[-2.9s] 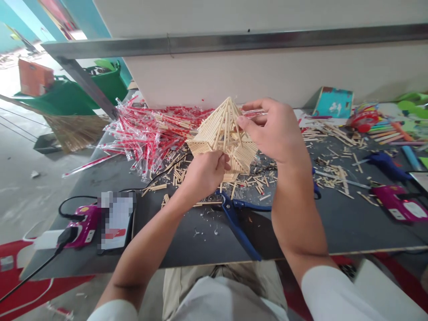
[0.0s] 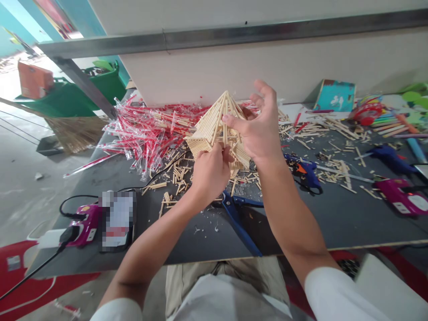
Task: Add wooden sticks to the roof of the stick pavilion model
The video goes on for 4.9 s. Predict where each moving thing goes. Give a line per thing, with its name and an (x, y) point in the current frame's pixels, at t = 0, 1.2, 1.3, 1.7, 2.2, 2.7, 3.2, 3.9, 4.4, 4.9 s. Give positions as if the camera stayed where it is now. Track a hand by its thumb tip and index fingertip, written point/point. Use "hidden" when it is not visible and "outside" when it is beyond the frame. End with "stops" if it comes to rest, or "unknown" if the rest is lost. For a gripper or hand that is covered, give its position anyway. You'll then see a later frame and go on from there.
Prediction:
long wooden stick: (225, 134) (224, 133) (224, 133) (224, 133) (224, 133) (224, 133) (224, 133) (221, 157) (223, 186) hidden
thin wooden stick: hidden hidden hidden hidden hidden hidden hidden (287, 101) (243, 187) hidden
left hand: (226, 151)/(229, 156) (225, 147)/(226, 154) (225, 148)/(225, 154) (226, 146)/(225, 152) (227, 146)/(227, 153) (228, 146)/(230, 151) (228, 146)/(229, 150) (218, 178)/(219, 188) (217, 194)/(214, 193) (220, 199)/(218, 196)
right hand: (225, 118)/(245, 74) (225, 110)/(236, 82) (224, 110)/(237, 85) (224, 110)/(237, 89) (224, 114)/(238, 87) (225, 112)/(240, 86) (226, 110)/(241, 83) (264, 108)/(269, 94) (235, 189)/(232, 187) (227, 194)/(223, 188)

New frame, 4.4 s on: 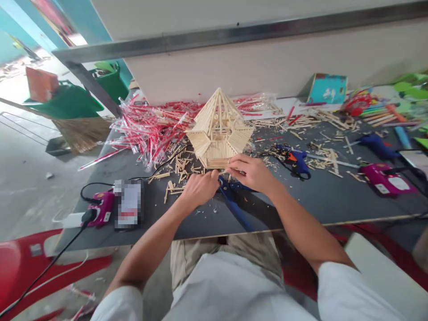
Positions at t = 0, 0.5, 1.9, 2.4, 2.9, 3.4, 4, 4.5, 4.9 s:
blue cutting pliers: (231, 196) (231, 196) (231, 196) (231, 196) (231, 196) (231, 196) (233, 190) (235, 190) (229, 187)
right hand: (230, 173)/(228, 172) (224, 179)/(221, 175) (225, 176)/(223, 178) (225, 177)/(222, 178) (225, 177)/(221, 177) (230, 178)/(228, 168) (241, 202)/(243, 184) (242, 200)/(237, 198) (234, 200)/(229, 191)

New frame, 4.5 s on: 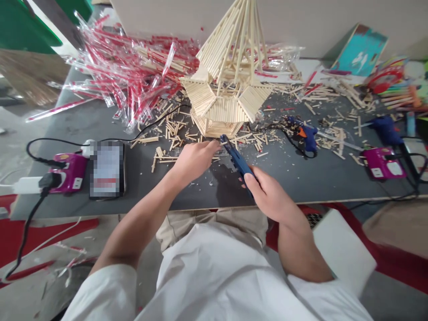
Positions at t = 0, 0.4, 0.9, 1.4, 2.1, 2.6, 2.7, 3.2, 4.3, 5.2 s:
blue cutting pliers: (238, 161) (231, 157) (229, 158) (228, 158) (227, 158) (228, 156) (228, 157) (231, 158) (247, 164) (240, 171)
long wooden stick: (220, 142) hidden hidden hidden hidden hidden hidden hidden hidden (216, 156)
left hand: (215, 150)/(216, 150) (216, 150)/(214, 151) (215, 151)/(213, 151) (214, 151)/(212, 151) (216, 150)/(213, 151) (213, 150)/(212, 151) (213, 150)/(212, 151) (214, 148)/(212, 151) (213, 148)/(208, 149) (218, 152)/(212, 155)
right hand: (245, 174)/(238, 170) (237, 173)/(230, 163) (235, 173)/(230, 162) (236, 172)/(229, 163) (234, 173)/(229, 174) (234, 171)/(231, 181) (234, 171)/(231, 181) (232, 171)/(233, 181) (235, 177)/(250, 168) (283, 151)/(287, 154)

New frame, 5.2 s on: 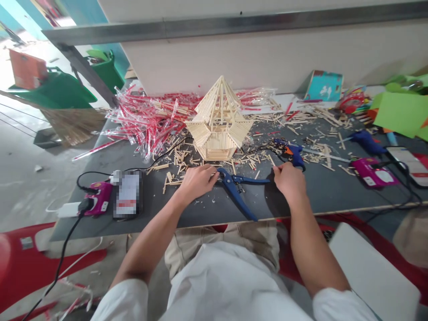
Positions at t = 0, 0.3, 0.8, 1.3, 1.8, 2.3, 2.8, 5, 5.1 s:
blue hot glue gun with orange trigger: (294, 154) (294, 154) (294, 154) (294, 154) (294, 154) (294, 154) (294, 154) (302, 142) (300, 138)
short wooden stick: (272, 161) (273, 162) (242, 171) (225, 174) (225, 174) (225, 175) (226, 187) (192, 108) (187, 103)
long wooden stick: (215, 176) (209, 175) (203, 193) stops
left hand: (217, 172)/(213, 175) (206, 168)/(202, 172) (220, 175)/(218, 160) (229, 188)/(226, 161) (231, 193)/(230, 162) (230, 192)/(230, 163) (228, 186)/(232, 178) (203, 132)/(193, 88) (198, 129)/(183, 84)
right hand: (276, 168)/(280, 170) (275, 169)/(280, 172) (244, 179)/(245, 184) (227, 181)/(230, 188) (226, 183)/(229, 191) (226, 181)/(229, 190) (227, 180)/(230, 187) (296, 153)/(295, 151) unknown

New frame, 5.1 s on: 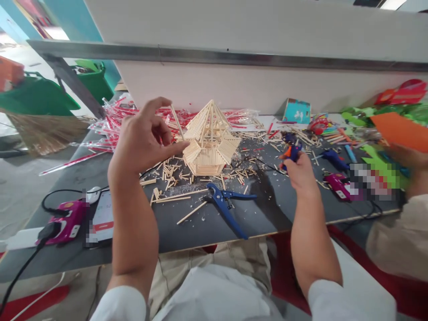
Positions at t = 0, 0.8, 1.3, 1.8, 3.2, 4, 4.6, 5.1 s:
blue hot glue gun with orange trigger: (280, 156) (255, 105) (245, 109) (245, 110) (245, 109) (246, 108) (247, 107) (249, 104)
left hand: (187, 148)/(175, 106) (188, 144)/(174, 111) (186, 145)/(177, 111) (186, 145)/(173, 109) (184, 146)/(177, 113) stops

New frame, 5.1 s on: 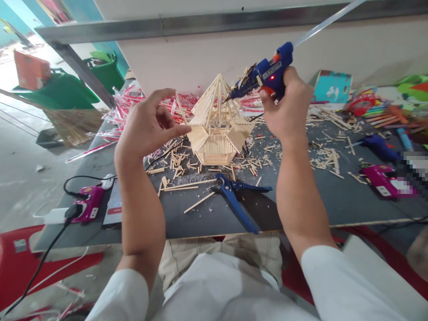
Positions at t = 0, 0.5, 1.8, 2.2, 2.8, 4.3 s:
blue hot glue gun with orange trigger: (267, 73) (269, 70) (294, 66) (297, 101) (301, 146) (301, 146)
short wooden stick: (182, 110) (182, 110) (186, 110) (190, 106) (220, 115) (220, 112)
left hand: (188, 132)/(179, 95) (188, 132)/(181, 95) (191, 134)/(185, 96) (196, 133)/(189, 90) (221, 143)/(221, 92) (216, 121)/(216, 105)
right hand: (261, 93)/(266, 85) (261, 89)/(268, 83) (270, 93)/(287, 87) unknown

